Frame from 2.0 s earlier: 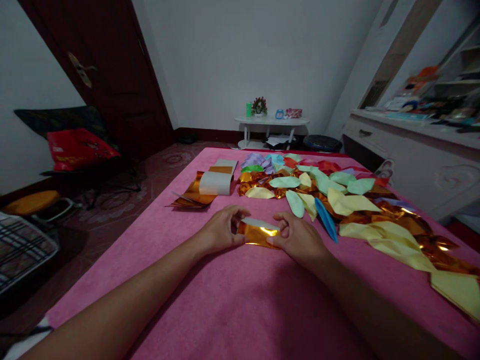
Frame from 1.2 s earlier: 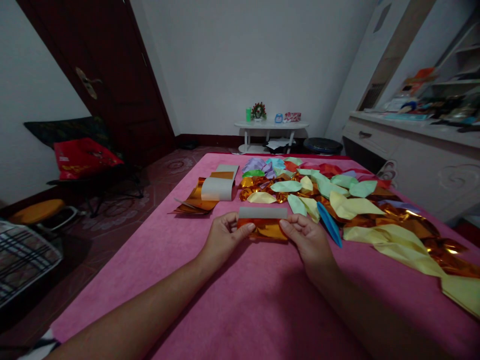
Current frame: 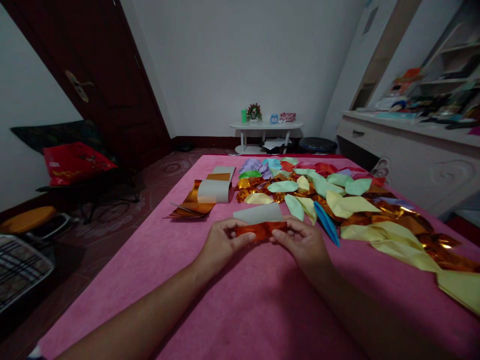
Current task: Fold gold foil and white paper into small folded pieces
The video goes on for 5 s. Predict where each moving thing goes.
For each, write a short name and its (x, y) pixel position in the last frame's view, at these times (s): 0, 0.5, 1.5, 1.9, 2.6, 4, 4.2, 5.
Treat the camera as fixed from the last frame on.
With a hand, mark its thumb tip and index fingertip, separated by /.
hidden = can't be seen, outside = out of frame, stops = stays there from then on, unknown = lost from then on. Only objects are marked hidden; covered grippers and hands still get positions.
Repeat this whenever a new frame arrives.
gold foil sheet with white backing: (259, 223) (259, 223) (259, 224) (260, 223) (264, 222) (255, 235) stops
left hand: (258, 235)/(255, 233) (252, 223)/(258, 239) (255, 234)/(253, 224) (256, 232)/(253, 224) (251, 228)/(250, 230) (242, 236)/(241, 232) (241, 236)/(245, 230) (249, 251)/(252, 239)
right hand: (272, 231)/(271, 230) (277, 224)/(281, 244) (275, 226)/(282, 237) (275, 227)/(285, 240) (279, 225)/(288, 237) (272, 236)/(271, 231) (273, 237)/(267, 233) (270, 237)/(262, 238)

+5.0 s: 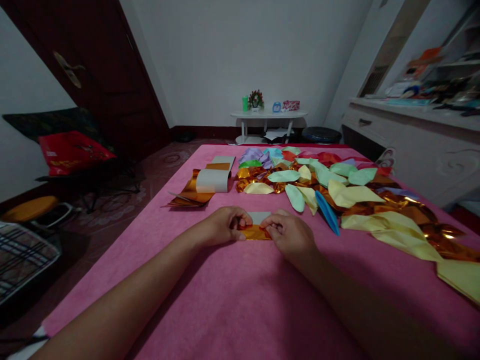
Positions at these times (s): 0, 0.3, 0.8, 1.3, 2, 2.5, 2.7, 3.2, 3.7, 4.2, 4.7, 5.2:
gold foil sheet with white backing: (257, 225) (259, 224) (258, 220) (253, 226) (259, 224) (253, 219) (254, 221) (252, 212) (259, 223) (257, 217) (255, 222) (253, 219)
left hand: (247, 240)/(250, 228) (261, 237)/(249, 226) (245, 238)/(249, 223) (248, 250)/(247, 227) (254, 239)/(256, 231) (252, 235)/(248, 237) (247, 232)/(246, 236) (239, 211)/(240, 213) (252, 221)/(249, 213) (244, 212)/(244, 204) (246, 211)/(244, 209) (244, 214)/(241, 209)
right hand: (269, 226)/(261, 227) (270, 226)/(261, 227) (247, 245)/(243, 223) (261, 249)/(263, 235) (268, 234)/(267, 238) (261, 230)/(258, 235) (269, 228)/(264, 235) (279, 206)/(277, 213) (271, 213)/(271, 217) (275, 211)/(275, 223) (273, 210)/(274, 226) (271, 218)/(270, 219)

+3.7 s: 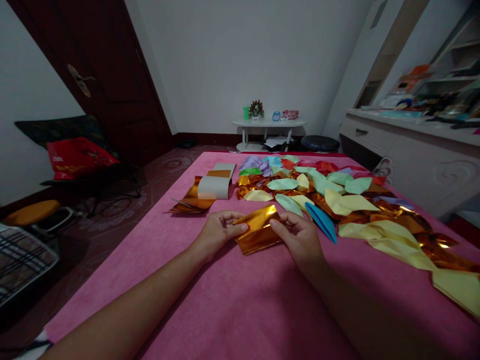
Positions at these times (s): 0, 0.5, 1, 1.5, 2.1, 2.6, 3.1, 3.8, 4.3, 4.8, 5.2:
gold foil sheet with white backing: (258, 230) (256, 224) (255, 229) (252, 226) (255, 230) (248, 250) stops
left hand: (252, 228)/(249, 220) (244, 219)/(244, 211) (246, 218)/(244, 216) (244, 221)/(241, 216) (251, 250)/(258, 242) (247, 271)/(251, 269) (249, 283)/(257, 280) (243, 276)/(253, 276) (247, 267)/(245, 272) (248, 266)/(241, 270) (247, 266)/(240, 271)
right hand: (270, 220)/(270, 224) (274, 219)/(274, 230) (272, 217)/(273, 233) (270, 225)/(269, 226) (267, 241)/(265, 251) (269, 248)/(261, 246) (270, 265)/(264, 269) (259, 277)/(258, 281) (259, 277)/(263, 284) (261, 276)/(261, 284) (260, 277)/(259, 277)

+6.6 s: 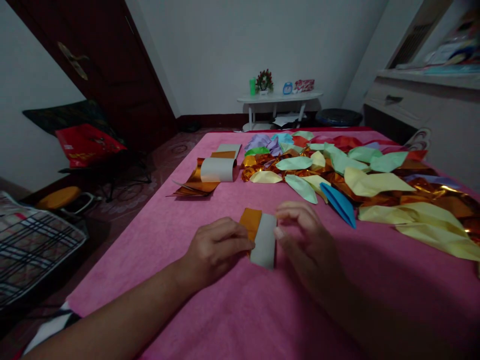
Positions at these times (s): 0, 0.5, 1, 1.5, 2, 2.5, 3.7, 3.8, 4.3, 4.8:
gold foil sheet with white backing: (259, 236) (265, 260) (272, 272) (253, 220) (254, 223) (253, 220) (250, 220) stops
left hand: (249, 249)/(257, 249) (258, 252)/(260, 258) (260, 257)/(267, 264) (245, 230)/(248, 231) (242, 242)/(249, 242) (242, 239)/(247, 243) (240, 242)/(250, 242) (238, 243)/(251, 244) (249, 242)/(248, 246) (248, 242)/(254, 244)
right hand: (278, 229)/(276, 222) (263, 234)/(265, 216) (265, 239)/(269, 253) (277, 238)/(264, 233) (263, 250)/(255, 241) (259, 240)/(254, 247) (258, 233)/(258, 241) (258, 235)/(257, 243) (259, 224)/(257, 232) (259, 226)/(257, 232)

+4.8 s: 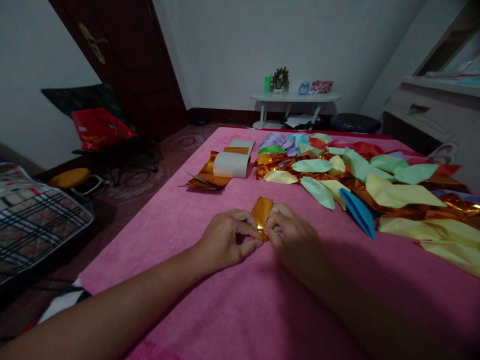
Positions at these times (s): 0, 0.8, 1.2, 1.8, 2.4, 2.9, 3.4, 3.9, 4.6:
gold foil sheet with white backing: (263, 218) (266, 218) (266, 217) (272, 215) (279, 242) (277, 241) (280, 243) stops
left hand: (261, 241)/(267, 244) (263, 239)/(267, 238) (264, 237)/(260, 231) (266, 232)/(260, 234) (277, 222)/(271, 222) (283, 209)/(280, 218) (282, 207)/(279, 222) (279, 209)/(282, 217) (283, 207)/(284, 217)
right hand: (272, 226)/(270, 232) (275, 221)/(275, 225) (273, 227)/(275, 226) (276, 228)/(278, 229) (280, 216)/(278, 225) (284, 214)/(288, 231) (282, 212)/(283, 220) (283, 213)/(287, 224) (286, 213)/(287, 223)

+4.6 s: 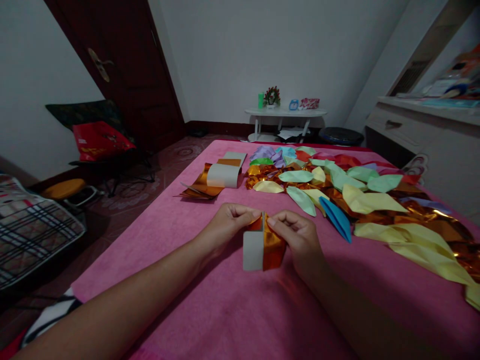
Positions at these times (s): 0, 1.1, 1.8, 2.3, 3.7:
gold foil sheet with white backing: (263, 244) (263, 245) (262, 245) (261, 247) (245, 248)
left hand: (264, 214)/(267, 223) (264, 211)/(265, 219) (264, 213)/(261, 225) (264, 213)/(264, 222) (262, 238)/(262, 231)
right hand: (268, 219)/(270, 229) (267, 218)/(268, 223) (267, 220)/(268, 225) (266, 222)/(267, 227) (259, 227)/(264, 236)

